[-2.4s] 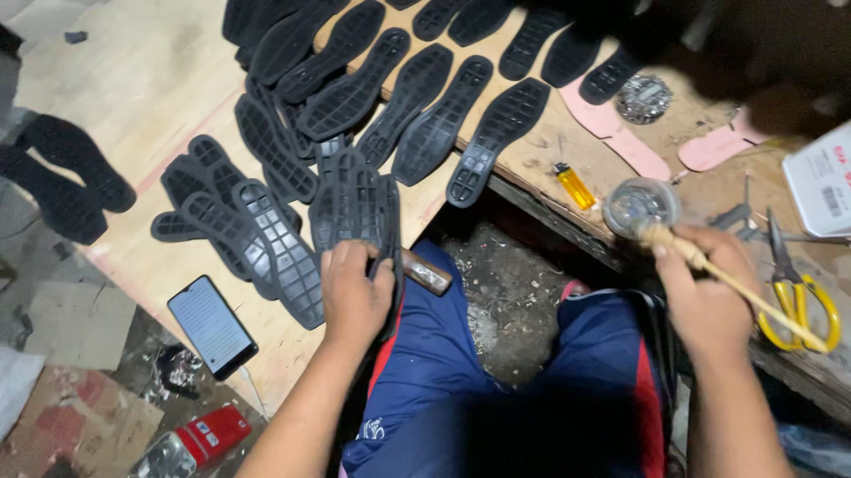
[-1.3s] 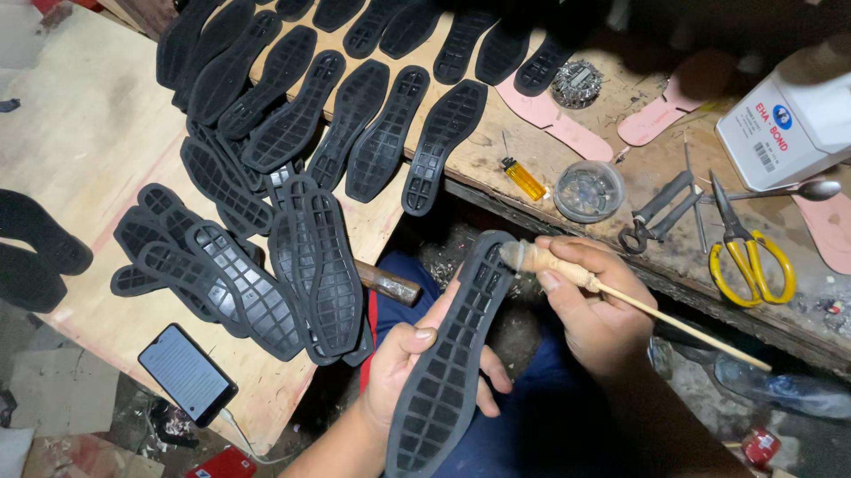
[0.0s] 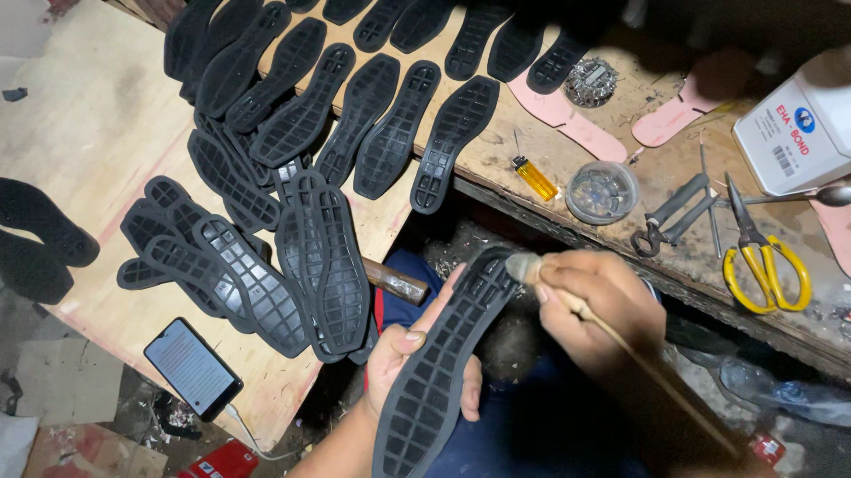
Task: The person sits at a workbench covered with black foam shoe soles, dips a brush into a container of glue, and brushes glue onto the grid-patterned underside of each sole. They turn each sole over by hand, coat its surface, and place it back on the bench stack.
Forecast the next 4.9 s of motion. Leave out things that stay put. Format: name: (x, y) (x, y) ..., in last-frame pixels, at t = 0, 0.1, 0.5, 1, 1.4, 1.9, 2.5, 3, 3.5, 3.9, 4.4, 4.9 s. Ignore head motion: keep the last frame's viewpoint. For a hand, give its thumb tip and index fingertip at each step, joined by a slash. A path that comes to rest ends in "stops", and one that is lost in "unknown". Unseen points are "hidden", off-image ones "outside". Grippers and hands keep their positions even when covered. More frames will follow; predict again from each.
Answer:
wooden-handled glue brush: (609, 332) (606, 326) (657, 182) (704, 212) (585, 325) (547, 369) (662, 209) (654, 179) (612, 285) (579, 367) (575, 373) (557, 381)
black grid-patterned shoe sole: (443, 358) (440, 358) (422, 344) (437, 333) (441, 341) (452, 341) (434, 341) (435, 316) (458, 305) (460, 284) (468, 257) (481, 273)
left hand: (412, 338)/(466, 269) (412, 345)/(469, 277) (381, 331)/(459, 281) (391, 334)/(464, 264) (398, 348)/(467, 274) (418, 338)/(477, 272) (405, 321)/(453, 269) (392, 325)/(449, 255) (409, 326)/(477, 243) (411, 294)/(466, 229) (427, 262)/(474, 191) (455, 264)/(491, 215)
right hand: (537, 288)/(548, 271) (538, 281)/(546, 266) (622, 192)/(625, 175) (619, 214)/(624, 198) (531, 307)/(538, 286) (483, 333)/(491, 314) (605, 193)/(613, 186) (608, 171)/(625, 165) (542, 280)/(549, 259) (506, 363)/(506, 339) (499, 364)/(502, 358) (487, 361)/(493, 352)

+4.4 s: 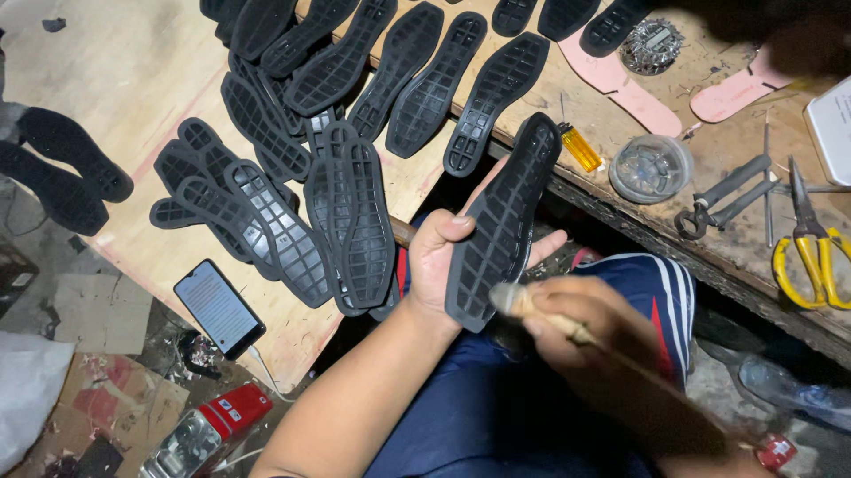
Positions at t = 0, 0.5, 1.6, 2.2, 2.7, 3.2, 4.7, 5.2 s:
wooden-handled glue brush: (605, 349) (585, 356) (603, 306) (551, 394) (582, 329) (698, 266) (530, 338) (655, 244)
black grid-patterned shoe sole: (503, 222) (514, 241) (512, 266) (496, 225) (506, 227) (471, 253) (470, 292) (452, 296)
left hand: (461, 223)/(516, 154) (487, 229)/(530, 182) (446, 215)/(524, 200) (412, 191)/(498, 158) (420, 189)/(520, 164) (375, 233)/(477, 185) (431, 252)/(498, 234) (417, 268)/(486, 234)
right hand: (524, 334)/(530, 327) (512, 330)/(520, 320) (536, 275)/(551, 257) (493, 359)/(485, 351) (502, 302)/(513, 301) (621, 241)/(641, 221) (493, 296)/(495, 276) (579, 219)/(589, 201)

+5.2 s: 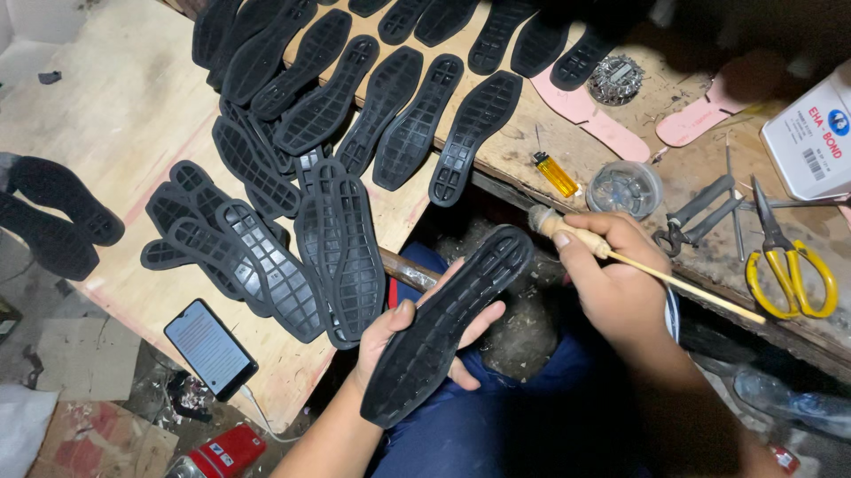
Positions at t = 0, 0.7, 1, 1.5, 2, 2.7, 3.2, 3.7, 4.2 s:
wooden-handled glue brush: (632, 263) (620, 299) (644, 278) (600, 300) (592, 336) (559, 396) (543, 364) (556, 342) (603, 277)
black grid-patterned shoe sole: (443, 323) (437, 323) (443, 324) (460, 293) (461, 256) (459, 244) (484, 271) (456, 310) (347, 300)
left hand: (407, 297)/(473, 260) (394, 298)/(460, 259) (398, 294)/(467, 259) (402, 287)/(483, 248) (408, 251)/(484, 201) (422, 231)/(465, 180) (425, 227)/(500, 207) (389, 269)/(472, 237) (325, 285)/(360, 273)
right hand: (559, 242)/(567, 225) (550, 281)/(560, 258) (575, 254)/(581, 233) (533, 292)/(540, 266) (522, 325)/(529, 299) (484, 375)/(490, 356) (474, 336)/(478, 314) (492, 318)/(486, 302) (554, 278)/(549, 268)

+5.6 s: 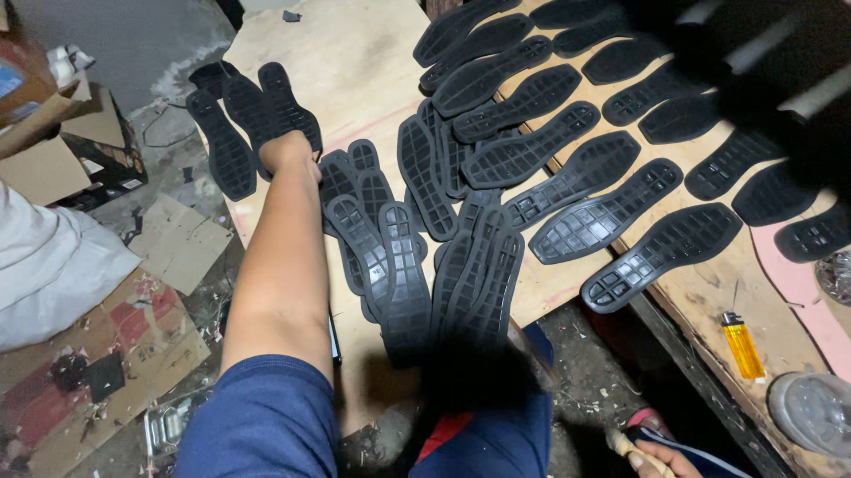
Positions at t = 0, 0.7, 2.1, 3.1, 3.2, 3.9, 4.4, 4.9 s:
wooden-handled glue brush: (648, 462) outside outside outside outside outside outside outside
black grid-patterned shoe sole: (493, 295) (493, 295) (515, 461) outside outside outside outside outside
left hand: (297, 129)/(290, 122) (437, 289)/(434, 271) (495, 331)/(566, 362) outside/(655, 409) outside/(642, 397) outside/(647, 433) outside/(658, 427) (569, 460)/(642, 396)
right hand: (622, 429)/(626, 419) (634, 454)/(641, 431) outside (702, 475)/(729, 469) (741, 474)/(749, 453) outside/(707, 468) outside outside

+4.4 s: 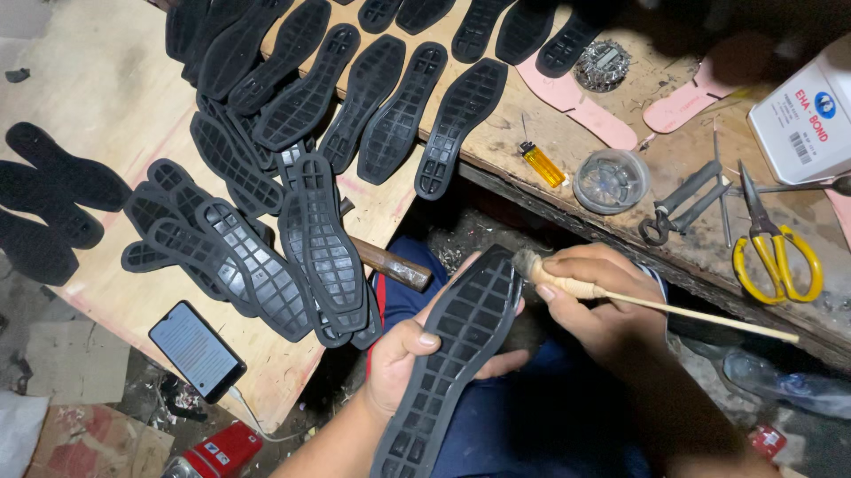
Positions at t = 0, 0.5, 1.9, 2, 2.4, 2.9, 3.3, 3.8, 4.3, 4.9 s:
wooden-handled glue brush: (638, 301) (599, 337) (659, 176) (666, 177) (636, 309) (573, 382) (576, 362) (680, 221) (703, 183) (589, 352)
black grid-patterned shoe sole: (444, 361) (440, 351) (426, 356) (428, 351) (449, 323) (451, 316) (458, 304) (433, 310) (437, 290) (467, 254)
left hand: (423, 334)/(487, 258) (417, 320)/(467, 242) (401, 376)/(441, 297) (400, 372)/(442, 290) (417, 346)/(457, 261) (422, 338)/(462, 257) (431, 319)/(468, 254) (401, 293)/(439, 261) (415, 298)/(428, 225) (448, 277)/(452, 191)
right hand: (544, 298)/(550, 274) (522, 328)/(519, 311) (602, 180)/(617, 162) (609, 173)/(627, 156) (565, 295)/(579, 270) (506, 343)/(510, 321) (498, 325)/(507, 311) (619, 198)/(631, 190) (630, 175)/(642, 165) (513, 346)/(511, 317)

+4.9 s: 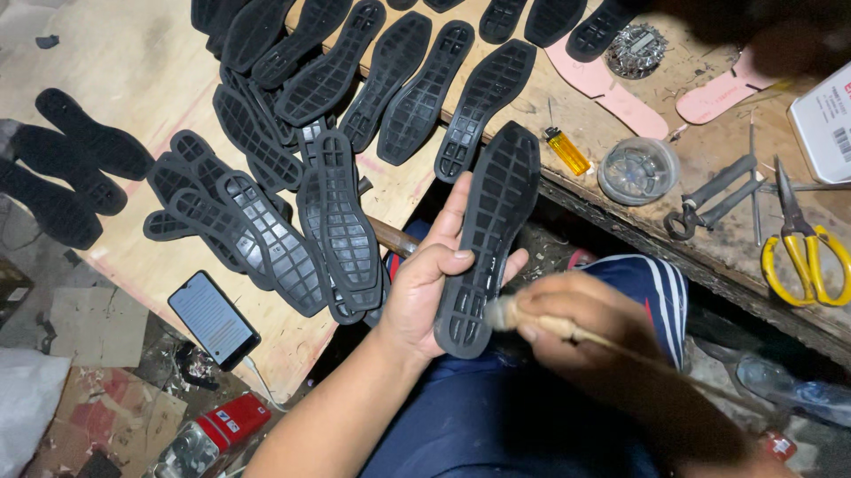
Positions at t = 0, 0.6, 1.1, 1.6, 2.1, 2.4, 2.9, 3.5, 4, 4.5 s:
wooden-handled glue brush: (605, 344) (591, 377) (559, 378) (568, 352) (620, 378) (588, 325) (528, 374) (687, 209) (673, 161) (627, 271)
black grid-patterned shoe sole: (485, 239) (484, 228) (496, 238) (504, 253) (455, 250) (487, 290) (482, 303) (450, 305) (435, 334) (472, 323)
left hand: (465, 260)/(473, 174) (469, 241)/(473, 159) (439, 206)/(507, 177) (422, 214)/(516, 193) (327, 213)/(442, 155) (389, 215)/(495, 198) (398, 228)/(513, 215) (405, 234)/(482, 218) (419, 261)/(472, 240) (459, 253)/(500, 215)
right hand: (526, 334)/(527, 304) (518, 361)/(516, 332) (493, 343)/(491, 317) (504, 327)/(500, 301) (574, 353)/(567, 308) (510, 291)/(515, 267) (493, 334)/(481, 311) (632, 178)/(639, 167) (642, 170)/(644, 152) (546, 252)/(556, 228)

